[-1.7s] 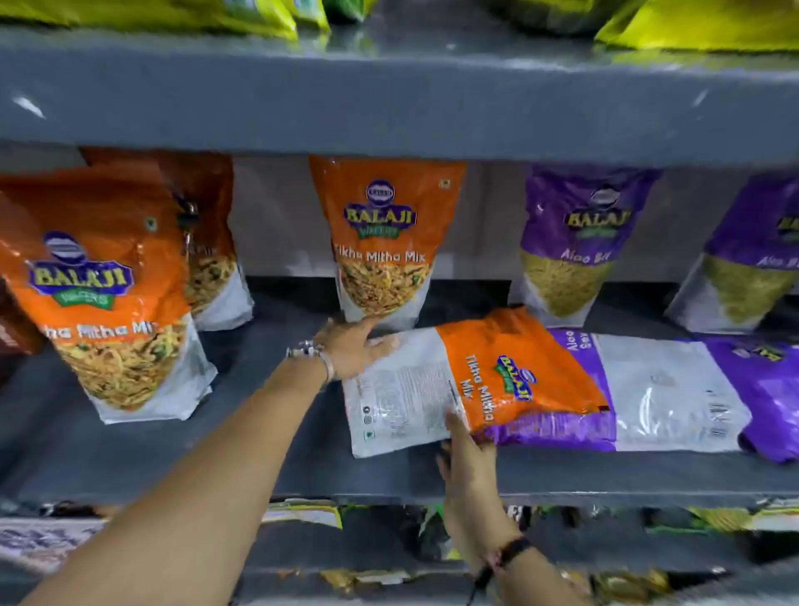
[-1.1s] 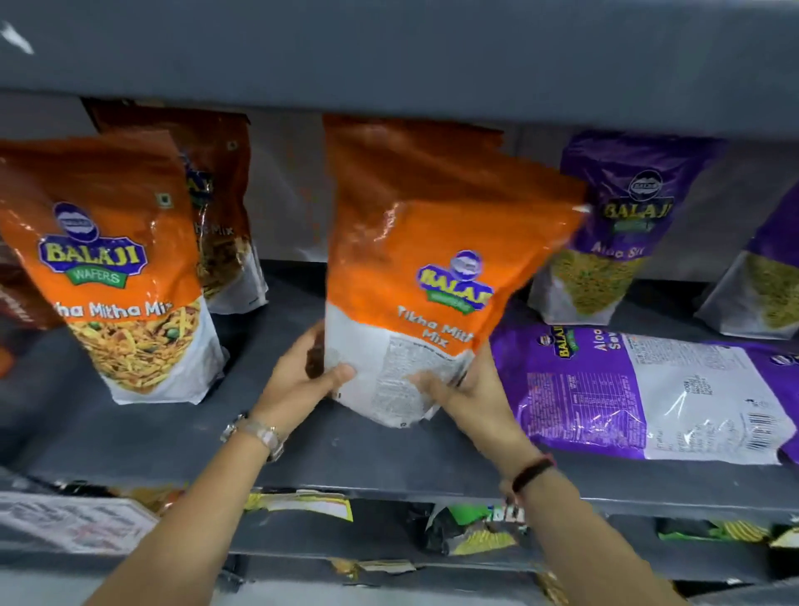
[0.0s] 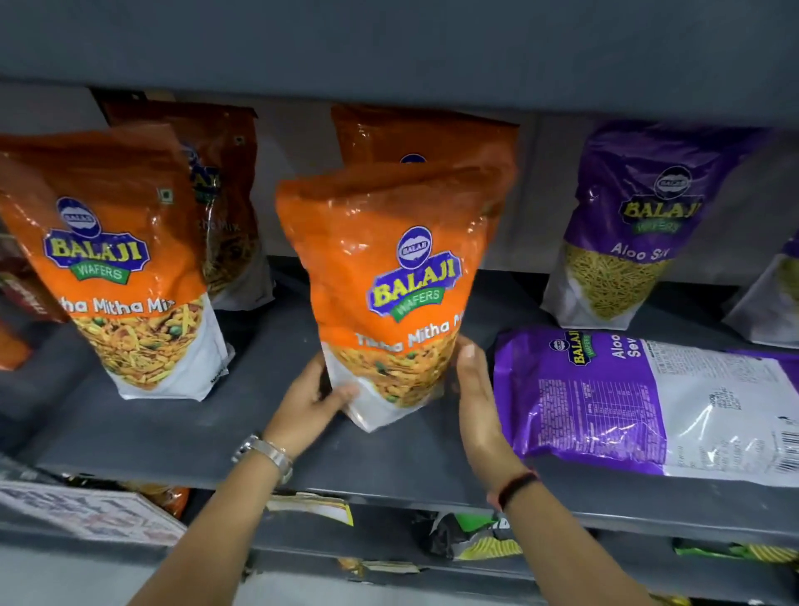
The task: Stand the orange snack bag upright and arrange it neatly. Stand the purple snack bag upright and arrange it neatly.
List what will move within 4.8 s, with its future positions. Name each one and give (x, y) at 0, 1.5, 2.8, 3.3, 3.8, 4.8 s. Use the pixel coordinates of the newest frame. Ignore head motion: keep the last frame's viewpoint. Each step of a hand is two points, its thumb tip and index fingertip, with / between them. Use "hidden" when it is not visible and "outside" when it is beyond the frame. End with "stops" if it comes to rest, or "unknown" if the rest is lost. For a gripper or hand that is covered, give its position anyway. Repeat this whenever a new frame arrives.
orange Balaji Tikha Mitha Mix bag: (393, 294) (357, 304) (357, 304) (357, 304) (357, 304) hidden
purple Balaji Aloo Sev bag: (649, 404) (698, 365) (728, 333) (714, 321) (702, 308) (702, 308)
left hand: (367, 379)/(356, 347) (590, 372)/(613, 368) (600, 341)/(657, 347) (676, 390)/(587, 339) (686, 405)/(626, 368) outside
right hand: (457, 349)/(439, 334) outside/(727, 378) (788, 407)/(698, 365) (736, 373)/(709, 350) outside outside

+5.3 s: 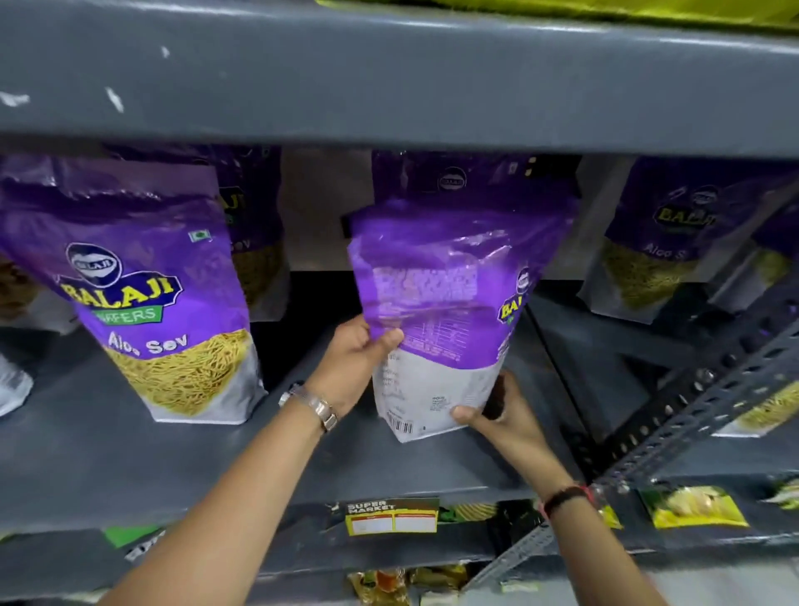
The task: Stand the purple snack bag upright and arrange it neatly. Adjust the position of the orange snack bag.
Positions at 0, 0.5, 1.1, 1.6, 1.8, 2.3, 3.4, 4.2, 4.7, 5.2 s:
purple Balaji Aloo Sev bag: (147, 294) (147, 294) (147, 294) (147, 294) (147, 294) (147, 294) (147, 294) (194, 302) (196, 324) (184, 323)
purple Balaji Aloo Sev bag: (447, 312) (473, 313) (457, 313) (460, 304) (459, 305) (459, 298) (487, 323) stops
left hand: (402, 331)/(411, 325) (422, 396)/(391, 335) (368, 366)/(376, 348) (378, 343)/(413, 344) (432, 416)/(410, 377) (422, 412)/(401, 372) (412, 435)/(373, 376) (173, 428)/(171, 382) (168, 455)/(166, 409) (159, 462)/(134, 391)
right hand: (446, 413)/(470, 371) (466, 429)/(486, 383) (523, 368)/(511, 347) (492, 378)/(504, 343) (452, 423)/(483, 363) (462, 412)/(482, 370) (492, 436)/(524, 400) (221, 434)/(255, 377) (232, 454)/(265, 405) (219, 449)/(286, 393)

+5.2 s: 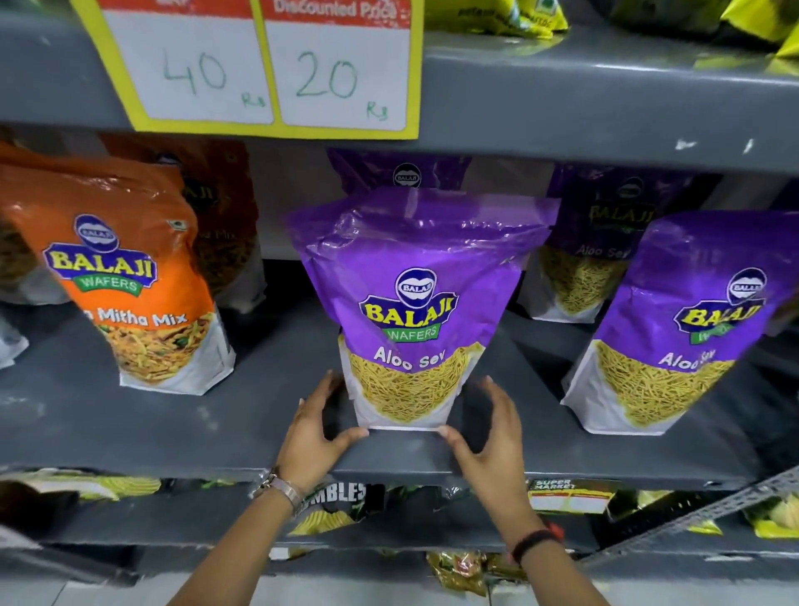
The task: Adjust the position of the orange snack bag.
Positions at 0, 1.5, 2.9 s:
orange Balaji Tikha Mitha Mix bag: (125, 275) (166, 301) (193, 307)
left hand: (377, 430)/(339, 368) (119, 416)/(145, 367) outside
right hand: (438, 423)/(477, 378) (186, 420)/(223, 376) outside/(12, 350)

